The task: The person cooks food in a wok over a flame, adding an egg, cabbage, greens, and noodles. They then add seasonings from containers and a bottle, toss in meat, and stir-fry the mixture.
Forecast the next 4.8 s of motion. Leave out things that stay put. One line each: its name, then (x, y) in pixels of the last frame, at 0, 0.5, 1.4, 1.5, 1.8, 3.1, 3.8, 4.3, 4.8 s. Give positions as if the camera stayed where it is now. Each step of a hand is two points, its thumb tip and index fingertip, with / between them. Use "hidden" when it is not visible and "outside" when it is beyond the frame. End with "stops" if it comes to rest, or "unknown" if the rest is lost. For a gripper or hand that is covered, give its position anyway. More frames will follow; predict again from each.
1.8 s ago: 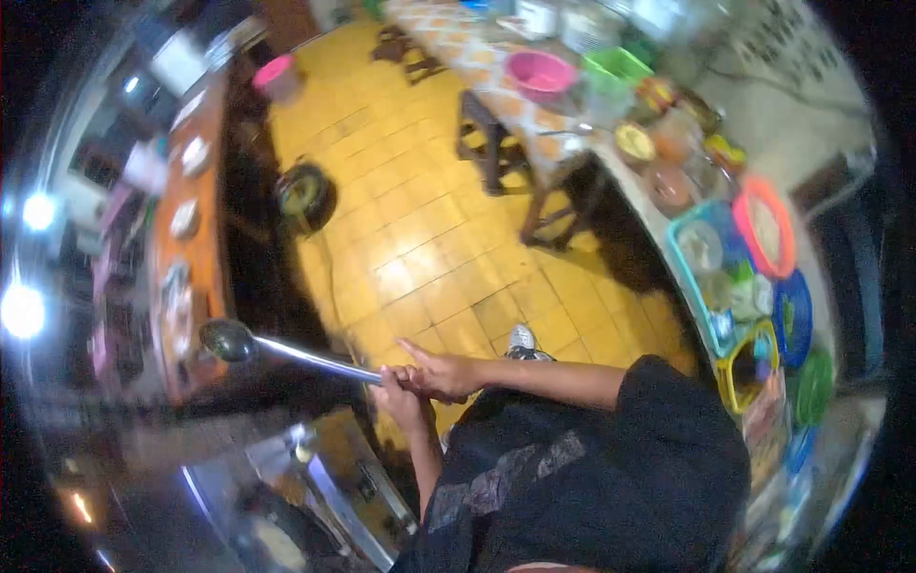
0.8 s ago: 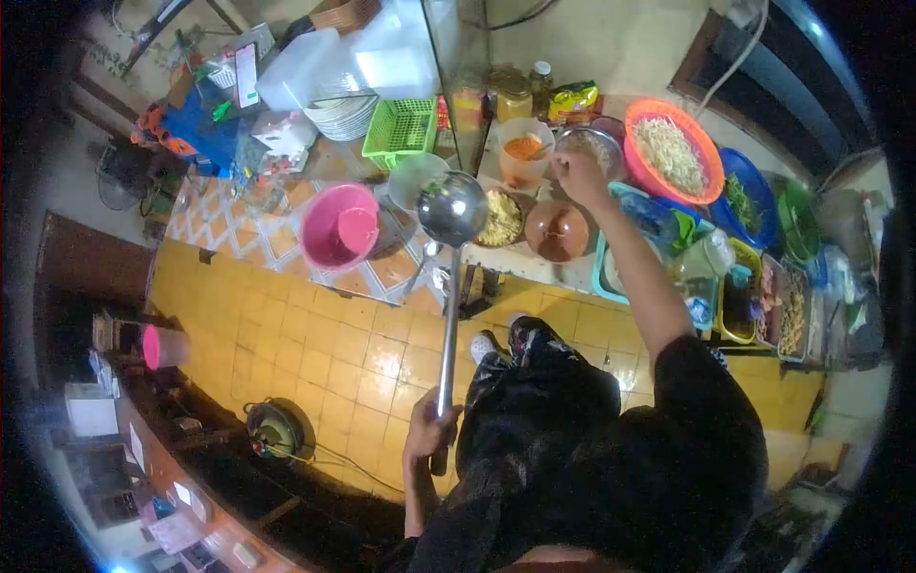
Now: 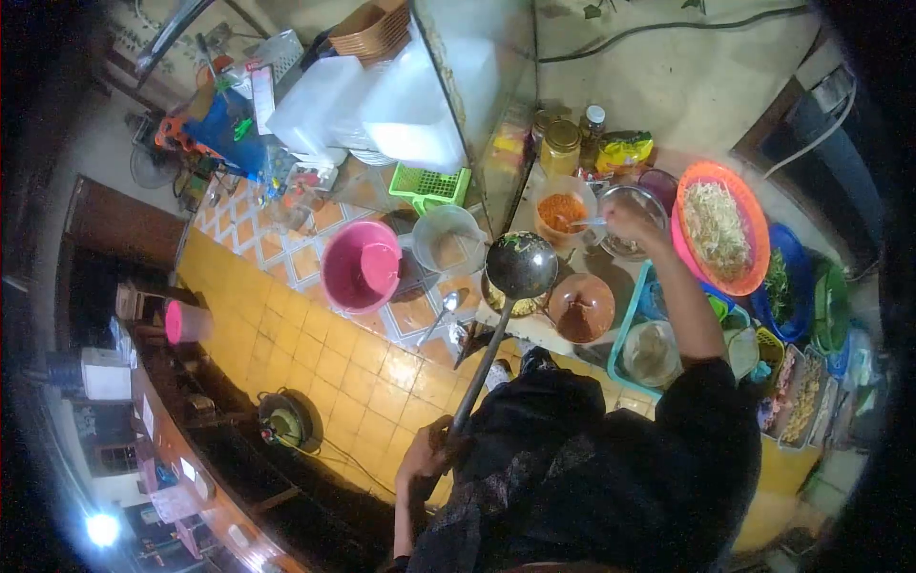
long steel ladle: (497, 338) (499, 330) (486, 335) (489, 340) (500, 349) (594, 362) (598, 364) (591, 367) (599, 364)
small metal seasoning spoon: hidden hidden hidden hidden (664, 346) hidden hidden (674, 309) (668, 297)
left hand: (467, 438)/(462, 432) (471, 424)/(465, 419) (461, 424)/(453, 419) (453, 434)/(448, 429) (448, 437)/(440, 432) (585, 461)/(571, 460) (593, 460)/(577, 457) (573, 463)/(562, 456) (577, 462)/(566, 452)
right hand: (607, 223)/(608, 225) (623, 223)/(619, 225) (603, 217)/(606, 219) (663, 273)/(667, 271) (675, 362)/(678, 356) (691, 322)/(687, 322) (674, 306)/(671, 306) (690, 314)/(680, 310) (680, 303)/(681, 303)

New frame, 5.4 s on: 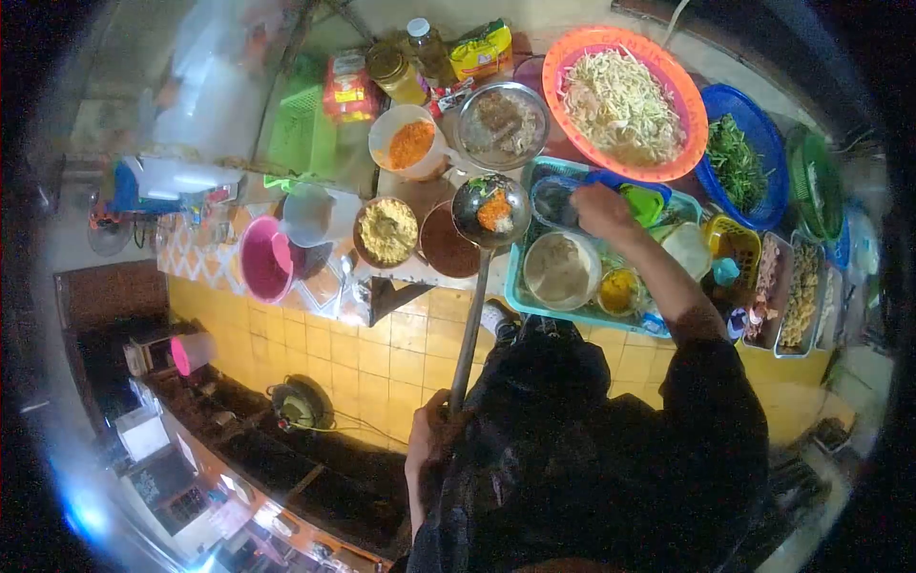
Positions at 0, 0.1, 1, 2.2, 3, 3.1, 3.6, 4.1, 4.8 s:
long steel ladle: (477, 301) (478, 301) (474, 311) (470, 325) (452, 328) (453, 328) (458, 333) (460, 336) (441, 333)
small metal seasoning spoon: (567, 202) (569, 203) (559, 209) (579, 271) (568, 305) (565, 307) (560, 308) (546, 294) (558, 305)
left hand: (472, 414)/(461, 401) (470, 414)/(459, 402) (465, 419)/(456, 406) (461, 424)/(452, 412) (443, 426)/(434, 419) (442, 424)/(434, 417) (444, 427)/(439, 419) (450, 432)/(442, 419) (440, 426)/(433, 419)
right hand: (585, 212)/(583, 211) (586, 210)/(586, 209) (599, 209)/(591, 209) (606, 263)/(606, 256) (584, 300)/(579, 297) (586, 302)/(580, 299) (589, 300)/(584, 300) (572, 279)/(573, 270) (582, 298)/(579, 294)

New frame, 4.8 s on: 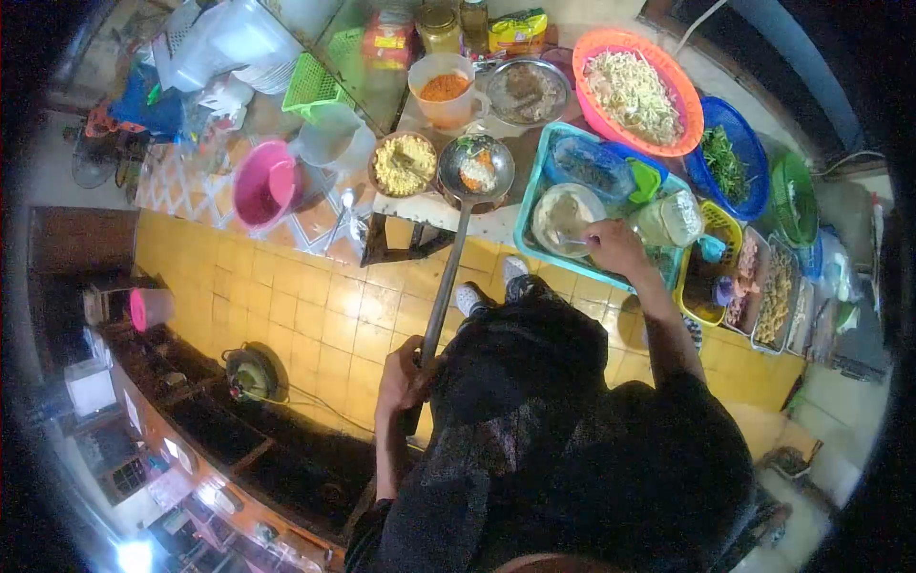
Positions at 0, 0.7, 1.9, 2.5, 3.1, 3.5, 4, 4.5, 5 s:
long steel ladle: (455, 255) (476, 259) (462, 252) (464, 253) (478, 249) (538, 220) (625, 251) (649, 253) (676, 247)
small metal seasoning spoon: (572, 241) (579, 220) (563, 227) (563, 228) (586, 213) stops
sauce bottle with purple cap: (721, 291) (721, 291) (721, 291) (721, 291) (721, 291) (722, 294) (763, 264) (725, 265) (716, 296)
left hand: (442, 359)/(432, 353) (446, 366)/(439, 357) (436, 351)/(428, 345) (438, 354)/(429, 349) (443, 354)/(435, 347) (471, 330)/(462, 327) (542, 326)/(525, 313) (572, 318)/(552, 302) (608, 305)/(595, 288)
right hand: (592, 240)/(588, 239) (597, 220)/(598, 215) (585, 237)/(582, 236) (587, 235)/(585, 236) (601, 241)/(608, 227) (707, 282)/(737, 295) (749, 248)/(755, 224) (714, 268)/(741, 255) (740, 289)/(750, 282)

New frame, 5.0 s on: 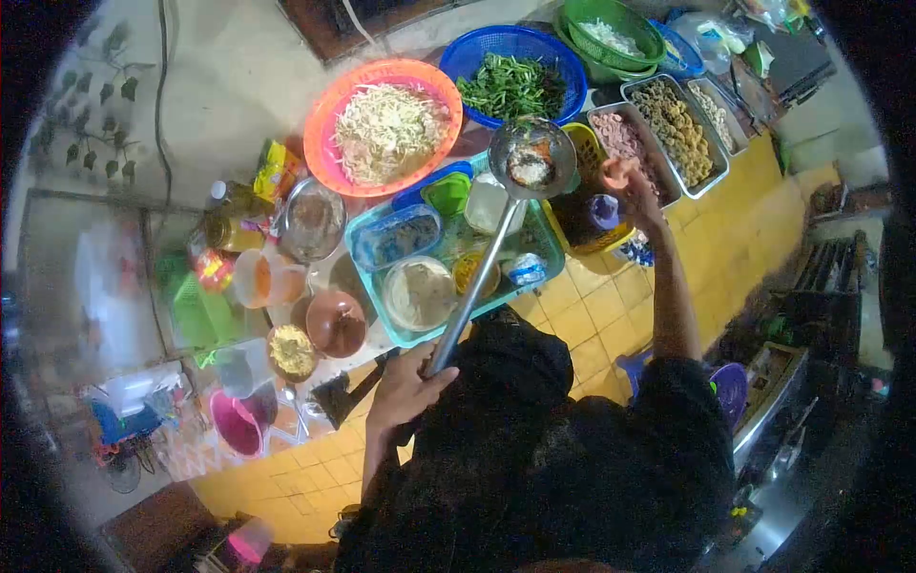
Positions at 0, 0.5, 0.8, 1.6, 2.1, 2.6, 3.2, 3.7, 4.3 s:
long steel ladle: (491, 255) (492, 240) (501, 242) (572, 379) (581, 377) (597, 334) (697, 142) (726, 154) (730, 152)
sauce bottle with orange cap: (618, 178) (593, 123) (560, 118) (583, 205) (616, 210) (618, 185) (608, 196) stops
handful of diced white meat: hidden hidden hidden hidden hidden hidden (717, 129) (724, 138) (735, 112)
left hand: (458, 374)/(445, 362) (472, 363)/(459, 351) (494, 372)/(482, 359) (598, 448)/(578, 435) (607, 444)/(589, 432) (621, 415)/(616, 420) (723, 237)/(716, 234) (740, 217)/(730, 211) (743, 210)/(732, 205)
right hand: (621, 184)/(626, 166) (601, 140)/(593, 93) (587, 142)/(531, 109) (601, 231)/(568, 222) (634, 242)/(604, 207) (634, 212)/(627, 178) (712, 131)/(712, 120) (718, 132)/(719, 130) (725, 125)/(721, 119)

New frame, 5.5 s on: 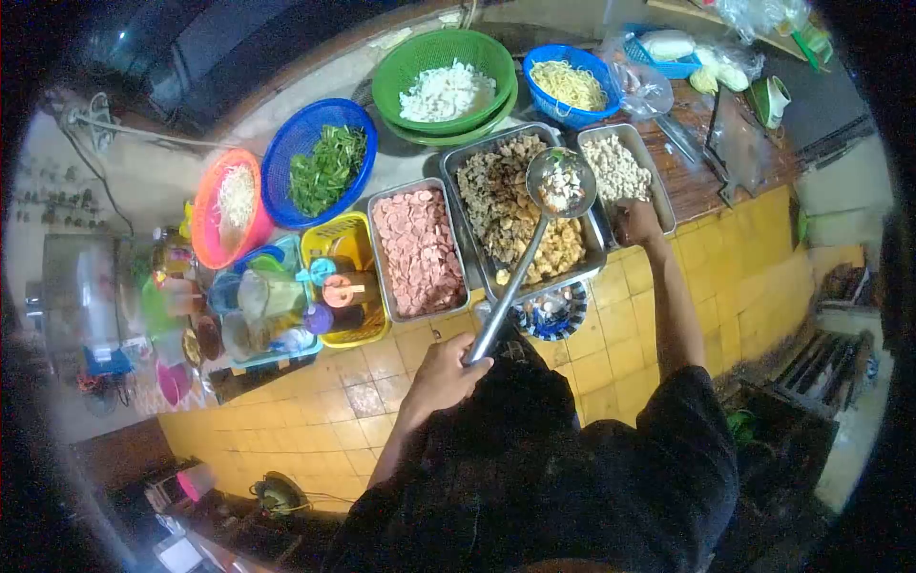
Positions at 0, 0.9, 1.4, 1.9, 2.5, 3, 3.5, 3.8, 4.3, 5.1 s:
long steel ladle: (525, 261) (394, 351) (285, 408) (281, 519) outside outside outside outside outside outside
handful of diced white meat: (563, 186) (389, 264) (242, 358) (238, 511) outside outside outside outside outside hidden
left hand: (489, 362)/(481, 358) (390, 446)/(389, 435) (325, 483)/(325, 471) (320, 538)/(322, 531) outside outside (469, 502)/(464, 496) (451, 490)/(447, 484) (487, 528)/(483, 523) outside
right hand: (622, 215)/(618, 209) (623, 193)/(624, 191) (346, 230)/(342, 217) (281, 499)/(283, 491) outside outside outside outside outside outside

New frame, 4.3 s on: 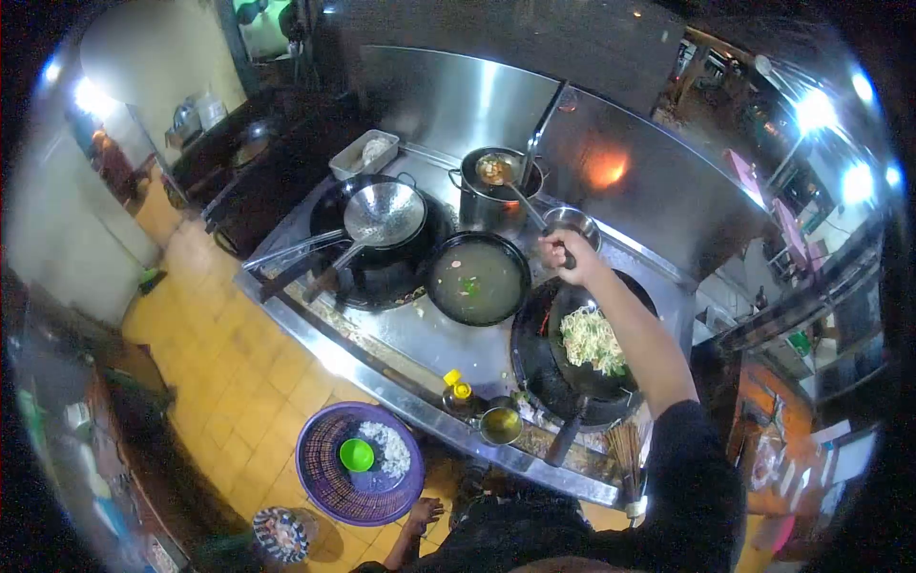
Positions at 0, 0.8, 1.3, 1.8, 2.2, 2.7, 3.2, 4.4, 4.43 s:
long steel ladle: (527, 208) (645, 376) (631, 408) (654, 424) (649, 431) (657, 398) (634, 391) (645, 420) (648, 419)
black wok with handle: (598, 338) (598, 338) (601, 331) (609, 372) (609, 366) (596, 347) (601, 332) (609, 366) (614, 371)
pile of noodles and vegetables: (594, 341) (594, 341) (589, 343) (601, 379) (606, 360) (600, 344) (589, 339) (612, 351) (615, 353)
left hand: (434, 500)/(439, 500) (517, 473)/(514, 467) (561, 443)/(549, 434) (627, 451)/(623, 457) (612, 463)/(606, 471) (584, 445)/(581, 449) (583, 441)/(580, 442) (603, 477)/(598, 482) (608, 488)/(603, 493)
right hand: (550, 238)/(547, 240) (647, 459)/(652, 447) (648, 478)/(655, 452) (685, 481)/(685, 459) (674, 489)/(676, 466) (657, 470)/(672, 447) (640, 458)/(648, 437) (658, 497)/(670, 471) (661, 497)/(672, 472)

